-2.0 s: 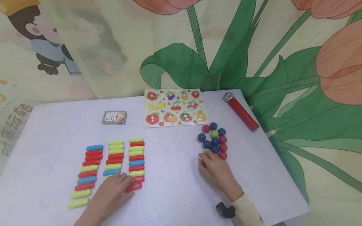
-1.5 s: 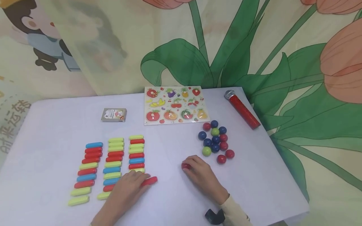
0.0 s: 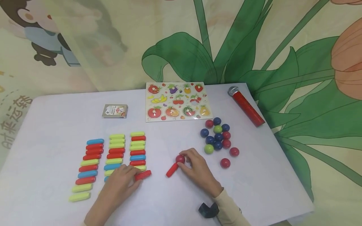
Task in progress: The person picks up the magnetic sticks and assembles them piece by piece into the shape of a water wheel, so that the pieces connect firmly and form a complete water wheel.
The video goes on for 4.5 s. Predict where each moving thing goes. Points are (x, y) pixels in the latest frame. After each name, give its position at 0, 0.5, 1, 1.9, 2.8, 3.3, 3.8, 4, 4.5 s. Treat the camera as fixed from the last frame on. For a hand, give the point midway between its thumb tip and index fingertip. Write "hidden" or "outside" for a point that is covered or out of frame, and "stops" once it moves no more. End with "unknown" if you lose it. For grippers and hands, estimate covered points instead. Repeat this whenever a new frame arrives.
red magnetic stick: (172, 169) (176, 177) (179, 176) (188, 165) (185, 164) (186, 159) (185, 157) (185, 156) (184, 154)
red magnetic stick: (143, 175) (163, 169) (167, 172) (178, 173) (179, 176) (186, 173) (183, 164) stops
yellow-green magnetic stick: (140, 168) hidden hidden (161, 169) (167, 171) (173, 172) stops
red magnetic stick: (138, 163) (138, 163) (138, 163) (138, 163) (138, 163) (146, 167) (162, 166) stops
left hand: (140, 179) (161, 173) (156, 171) (158, 172) (135, 168) (143, 171) (159, 170) (159, 170) (133, 161)
right hand: (177, 161) (175, 166) (173, 163) (179, 161) (174, 163) (176, 161) (172, 161) (172, 160) (181, 168)

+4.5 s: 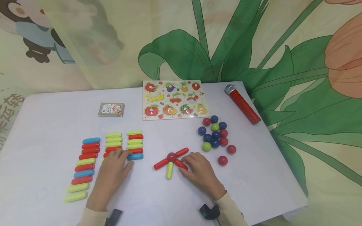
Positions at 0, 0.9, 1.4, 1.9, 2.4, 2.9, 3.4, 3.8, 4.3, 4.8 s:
red magnetic stick: (182, 152) (172, 147) (168, 145) (168, 145) (163, 148) (162, 148) (162, 149) (161, 144) (167, 147) (168, 147)
red magnetic stick: (181, 164) (178, 158) (177, 153) (177, 153) (173, 153) (171, 154) (172, 153) (175, 153) (178, 158) (179, 159)
yellow-green magnetic stick: (170, 170) (172, 169) (176, 165) (176, 165) (175, 165) (175, 166) (175, 166) (177, 168) (175, 174) (175, 174)
red magnetic stick: (161, 164) (162, 169) (167, 170) (166, 170) (168, 172) (166, 173) (166, 174) (167, 177) (162, 180) (162, 181)
blue magnetic stick: (135, 157) (154, 161) (157, 166) (157, 165) (157, 171) stops
red magnetic stick: (136, 151) (136, 151) (136, 151) (136, 152) (148, 159) (152, 157) (152, 159) (146, 158) (150, 154) (151, 153)
red magnetic ball: (171, 157) (167, 157) (166, 157) (167, 156) (165, 159) (164, 159) (165, 162) stops
red magnetic ball: (223, 160) (223, 160) (223, 160) (223, 160) (223, 160) (223, 160) (221, 159) (214, 161) (189, 156) (188, 156)
left hand: (131, 160) (150, 165) (146, 163) (132, 155) (145, 161) (149, 160) (156, 156) (172, 158) (175, 161) (176, 161)
right hand: (179, 166) (177, 160) (179, 155) (179, 153) (175, 154) (174, 154) (215, 151) (208, 161) (185, 157) (184, 158)

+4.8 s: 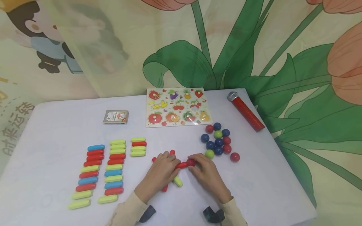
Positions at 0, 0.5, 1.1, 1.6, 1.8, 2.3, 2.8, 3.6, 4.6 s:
red magnetic stick: (171, 153) (171, 157) (171, 157) (171, 157) (171, 157) (171, 157) (171, 157) (182, 161) (184, 164)
red magnetic stick: (182, 165) (180, 166) (180, 166) (180, 166) (180, 166) (180, 166) (180, 166) (185, 173) (186, 175)
red magnetic stick: (154, 159) (159, 163) (159, 163) (159, 163) (159, 163) (159, 163) (159, 163) hidden (171, 158)
red magnetic ball: (168, 169) (168, 169) (168, 169) (168, 169) (168, 169) (168, 169) (168, 169) hidden (176, 170)
red magnetic ball: (191, 163) (191, 163) (191, 164) (191, 163) (191, 163) (190, 162) (191, 162) (197, 175) (197, 181)
green magnetic ball: (209, 154) (209, 154) (209, 154) (209, 154) (209, 154) (209, 154) (211, 152) (192, 153) (194, 156)
dark blue magnetic ball: (218, 151) (218, 151) (218, 151) (218, 151) (218, 151) (218, 151) (218, 151) (218, 151) (214, 159)
left hand: (179, 168) (140, 154) (136, 157) (136, 158) (136, 157) (136, 157) (139, 156) (179, 164) (176, 172)
right hand: (187, 164) (192, 164) (193, 165) (193, 165) (193, 165) (189, 166) (206, 156) (190, 155) (210, 159)

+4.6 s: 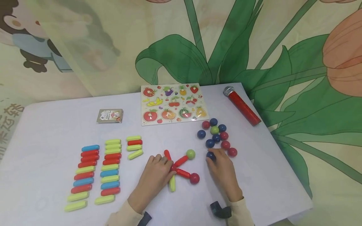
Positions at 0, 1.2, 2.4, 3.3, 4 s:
red magnetic stick: (181, 161) (179, 177) (170, 176) hidden hidden
red magnetic stick: (183, 173) hidden hidden (156, 163) hidden
yellow-green magnetic stick: (173, 183) (155, 162) (164, 150) (167, 148) (168, 149)
red magnetic stick: hidden (164, 150) (176, 151) (181, 149) (179, 152)
blue magnetic stick: hidden (176, 149) (183, 157) (188, 160) (186, 160)
red magnetic stick: (167, 156) (186, 161) (182, 171) stops
red magnetic ball: (195, 178) (161, 190) (146, 167) (150, 164) (147, 163)
green magnetic ball: (191, 154) (183, 187) (163, 187) hidden (160, 186)
dark blue magnetic ball: (211, 156) (196, 160) (192, 180) (189, 184) (189, 184)
dark blue magnetic ball: (210, 143) (210, 143) (199, 152) (198, 159) (198, 160)
left hand: (172, 170) (183, 164) (175, 164) (186, 161) (175, 163)
right hand: (207, 156) (193, 162) (196, 153) (196, 160) (232, 151)

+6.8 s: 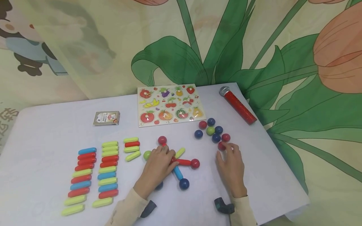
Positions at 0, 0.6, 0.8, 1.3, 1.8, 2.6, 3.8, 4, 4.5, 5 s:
red magnetic stick: hidden hidden hidden (157, 153) (158, 153) (164, 158) (159, 157) (159, 159) stops
red magnetic stick: (165, 146) (170, 148) (170, 146) (170, 145) (170, 145) (170, 150) stops
blue magnetic stick: (178, 173) (175, 174) (175, 175) (175, 178) (176, 178) (174, 175) (174, 180) stops
yellow-green magnetic stick: (132, 156) (132, 156) (132, 156) (132, 156) (132, 156) (132, 156) (145, 147) (157, 143) (160, 147) (159, 149)
red magnetic ball: (162, 141) (168, 139) (169, 139) stops
dark blue magnetic ball: (159, 186) hidden hidden hidden hidden (150, 179) (149, 181) (149, 183) (150, 183) (153, 185)
dark blue magnetic ball: (184, 184) (180, 186) (179, 187) (178, 187) (178, 188) (178, 188) (178, 189) (178, 191) (178, 191) (181, 191)
red magnetic ball: (195, 164) (193, 171) (192, 172) (192, 173) (193, 173) (192, 174) hidden hidden hidden hidden
red magnetic ball: (222, 146) (208, 153) (203, 156) (200, 156) (193, 155) (192, 154) (193, 155) (192, 156) (193, 156) (193, 153)
left hand: (175, 161) (175, 163) (178, 159) (181, 158) (182, 158) (163, 154) (144, 150) (155, 147) (158, 150) (131, 151)
right hand: (220, 149) (207, 155) (201, 157) (199, 156) (191, 157) (190, 154) (166, 166) stops

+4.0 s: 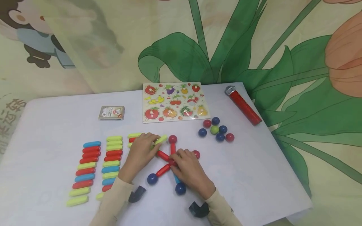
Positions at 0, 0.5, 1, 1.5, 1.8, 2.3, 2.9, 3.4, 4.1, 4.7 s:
red magnetic stick: (162, 156) (164, 158) (164, 158) (160, 168) (160, 170) (159, 171) (159, 171) (159, 171) (164, 165) (169, 171)
red magnetic stick: (173, 149) (174, 150) (173, 150) (165, 156) (164, 158) (164, 160) (164, 160) (163, 159) (164, 153) (162, 160)
yellow-green magnetic stick: hidden hidden hidden hidden hidden (177, 156) (175, 156) (175, 155) (175, 147) (169, 150)
red magnetic stick: (163, 170) (163, 171) (166, 171) (168, 179) (169, 181) (169, 181) (169, 181) (169, 181) (176, 171) hidden
yellow-green magnetic stick: (161, 140) (164, 144) (163, 146) (152, 158) (151, 162) (150, 166) (150, 166) (151, 162) (154, 159) (156, 172)
yellow-green magnetic stick: (130, 145) (130, 145) (137, 145) (158, 139) (167, 142) (167, 146) (168, 147) (167, 147) (165, 141) (158, 147)
red magnetic stick: (132, 140) (132, 140) (132, 140) (132, 140) (132, 140) (132, 140) (132, 140) (138, 140) (151, 146) (152, 152)
red magnetic ball: (173, 139) (173, 140) (172, 139) (159, 146) hidden hidden hidden (155, 149) (152, 156) (150, 162)
green magnetic ball: (153, 149) (153, 151) (153, 153) (147, 169) (146, 174) (146, 175) (146, 175) (146, 175) (153, 172) (163, 184)
dark blue magnetic ball: (152, 179) (153, 179) (156, 181) (163, 194) (166, 196) (166, 196) (166, 196) (166, 197) (178, 185) hidden
dark blue magnetic ball: (180, 189) (181, 189) (184, 188) (189, 188) (190, 186) (192, 184) (192, 184) hidden hidden (198, 154)
red magnetic ball: hidden hidden hidden (198, 162) (197, 161) hidden hidden hidden (194, 147) (187, 140)
red magnetic ball: (196, 154) (196, 155) (196, 152) (186, 147) (184, 147) (182, 145) (177, 144) (178, 144) (174, 136) (163, 140)
left hand: (159, 144) (162, 147) (135, 147) (158, 143) (166, 144) (166, 149) (165, 147) (137, 142) (153, 149) (153, 155)
right hand: (169, 165) (169, 166) (171, 166) (167, 170) (168, 171) (176, 155) (174, 151) (172, 170) (175, 161) (170, 162)

